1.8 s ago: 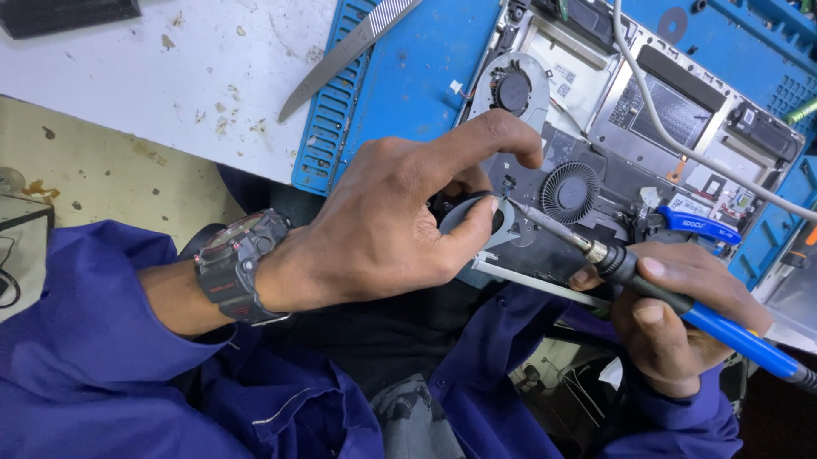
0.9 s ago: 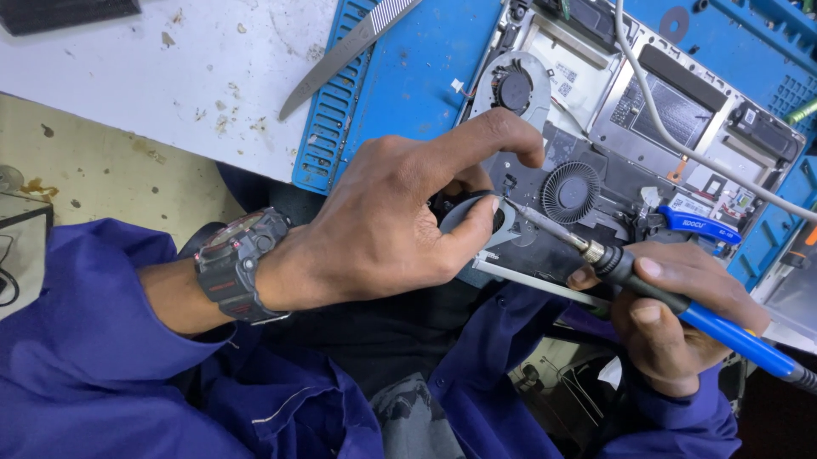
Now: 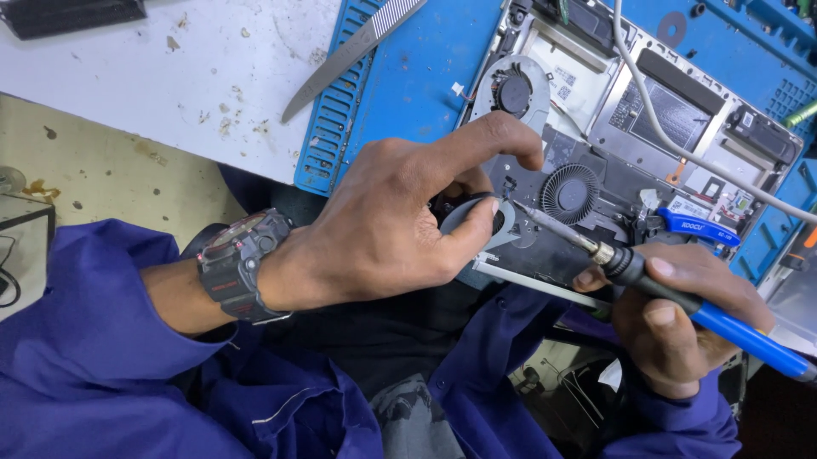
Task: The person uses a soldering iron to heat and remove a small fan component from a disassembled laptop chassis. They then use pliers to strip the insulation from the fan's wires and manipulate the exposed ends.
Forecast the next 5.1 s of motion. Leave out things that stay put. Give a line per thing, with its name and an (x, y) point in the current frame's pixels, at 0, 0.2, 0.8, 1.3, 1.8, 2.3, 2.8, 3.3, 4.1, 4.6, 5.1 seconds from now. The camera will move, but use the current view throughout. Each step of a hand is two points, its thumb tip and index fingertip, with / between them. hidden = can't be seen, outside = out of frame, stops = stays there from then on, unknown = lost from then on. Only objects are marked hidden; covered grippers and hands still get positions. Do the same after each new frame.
blue and black soldering iron: (669, 295) (694, 288) (739, 293) (682, 324) (673, 337) (666, 334) (699, 287) (707, 272) (713, 267) stops
small grey laptop fan with short wires: (475, 222) (475, 223) (535, 278) (599, 322) (600, 330) (587, 323) (578, 308) (590, 293) (580, 312) (594, 288) (575, 268)
left hand: (486, 204)/(536, 169) (488, 201)/(535, 169) (518, 256)/(515, 253) (579, 332)/(570, 349) (578, 331)/(572, 355) (568, 331)/(570, 341) (561, 296)/(546, 251) (571, 343)/(583, 247) (557, 324)/(570, 320) (578, 301)/(580, 294) (559, 280)/(560, 278)
right hand: (654, 302)/(661, 265) (692, 301)/(682, 260) (703, 308)/(696, 260) (598, 332)/(655, 296) (600, 331)/(644, 309) (604, 336)/(630, 307) (604, 314)/(681, 255) (612, 296)/(689, 237) (635, 298)/(693, 238) (647, 304)/(691, 241) (663, 302)/(688, 240)

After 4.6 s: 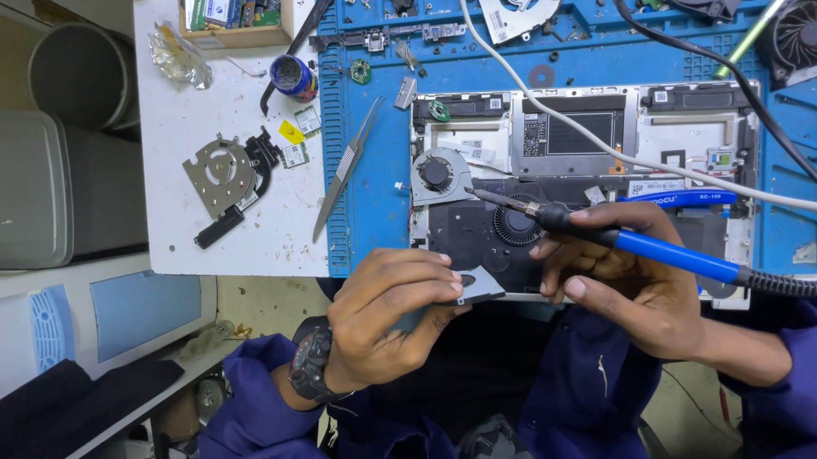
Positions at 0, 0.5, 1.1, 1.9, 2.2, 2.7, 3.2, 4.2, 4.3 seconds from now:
blue and black soldering iron: (617, 238) (615, 242) (618, 241) (618, 241) (619, 240) (620, 235) (621, 237) (604, 271) (606, 299)
small grey laptop fan with short wires: (470, 286) (453, 276) (436, 264) (421, 283) (415, 271) (419, 277) (421, 275) (473, 357) (529, 417)
left hand: (466, 297)/(455, 292) (448, 287)/(440, 285) (425, 273)/(397, 243) (424, 274)/(420, 259) (401, 251)/(413, 230) (433, 285)/(415, 244) (419, 277)/(417, 240) (475, 366)/(491, 337) (508, 426)/(548, 414)
right hand: (576, 287)/(583, 227) (585, 281)/(582, 227) (592, 275)/(586, 223) (594, 276)/(584, 227) (597, 274)/(585, 226) (602, 270)/(588, 221) (604, 268)/(589, 223) (600, 286)/(568, 263) (596, 302)/(561, 280)

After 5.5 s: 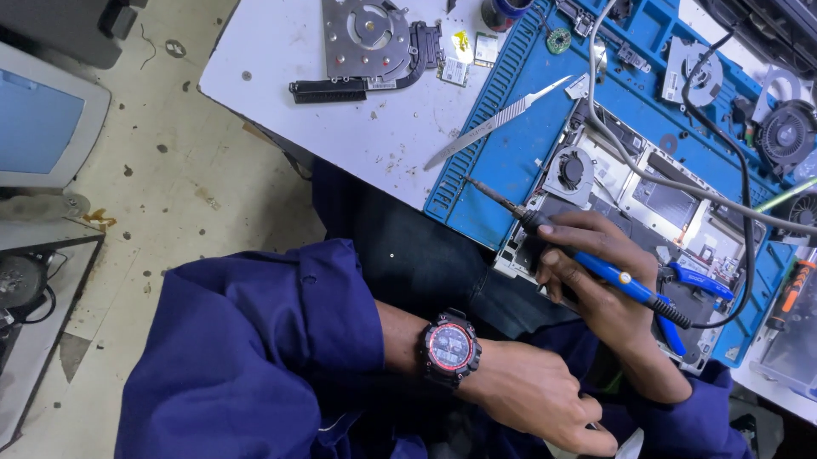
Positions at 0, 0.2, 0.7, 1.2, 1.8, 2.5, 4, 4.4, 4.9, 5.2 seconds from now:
blue and black soldering iron: (574, 252) (580, 257) (613, 259) (588, 245) (596, 247) (585, 248) (590, 243) (585, 244) (589, 249) (599, 248)
right hand: (550, 257)/(544, 231) (555, 260)/(546, 236) (581, 245)/(587, 240) (571, 239)/(569, 223) (579, 237)/(574, 226) (568, 243)/(561, 221) (580, 235)/(561, 210) (562, 244)/(561, 213) (560, 252)/(561, 223) (571, 248)/(569, 221)

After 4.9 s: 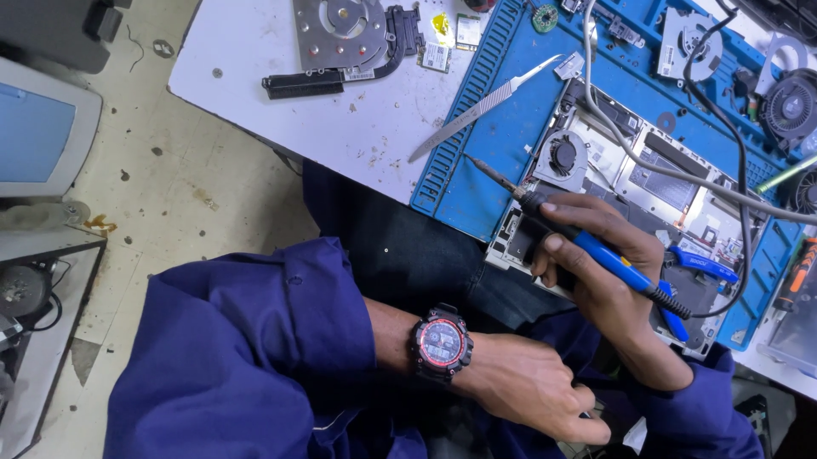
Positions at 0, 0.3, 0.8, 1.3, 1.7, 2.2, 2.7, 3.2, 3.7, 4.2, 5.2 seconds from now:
blue and black soldering iron: (577, 237) (588, 236) (581, 250) (579, 249) (573, 253) (588, 248) (572, 257) (567, 254) (583, 242) (575, 236) (581, 253)
right hand: (548, 242)/(548, 211) (559, 236)/(556, 208) (568, 242)/(547, 224) (560, 238)/(541, 223) (550, 250)/(538, 225) (564, 247)/(557, 219) (535, 262)/(543, 232) (530, 260)/(535, 236) (551, 250)/(552, 216) (545, 240)/(540, 211) (543, 252)/(547, 229)

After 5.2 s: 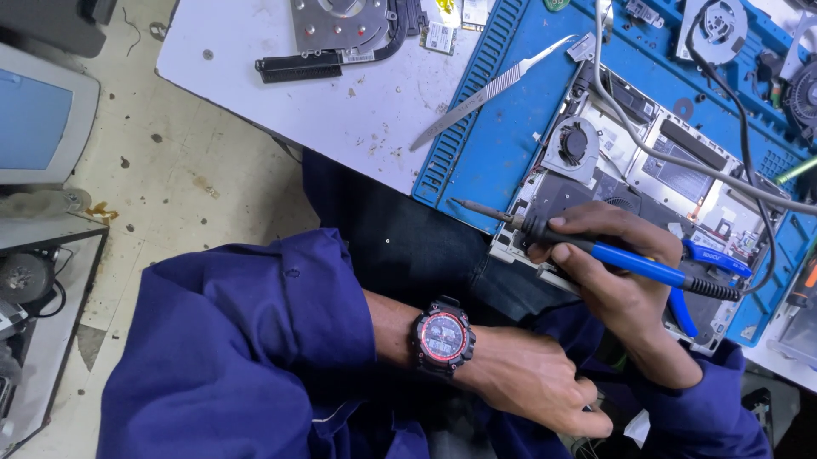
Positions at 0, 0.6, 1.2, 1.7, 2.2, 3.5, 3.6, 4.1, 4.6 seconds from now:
blue and black soldering iron: (592, 249) (596, 253) (591, 256) (596, 247) (593, 247) (606, 233) (605, 229) (590, 209) (620, 214)
right hand: (552, 247)/(557, 222) (554, 253)/(557, 229) (548, 254)/(550, 233) (556, 247)/(556, 224) (554, 247)/(553, 227) (598, 231)/(581, 207) (578, 225)/(589, 189) (557, 209)/(573, 176) (631, 204)/(595, 183)

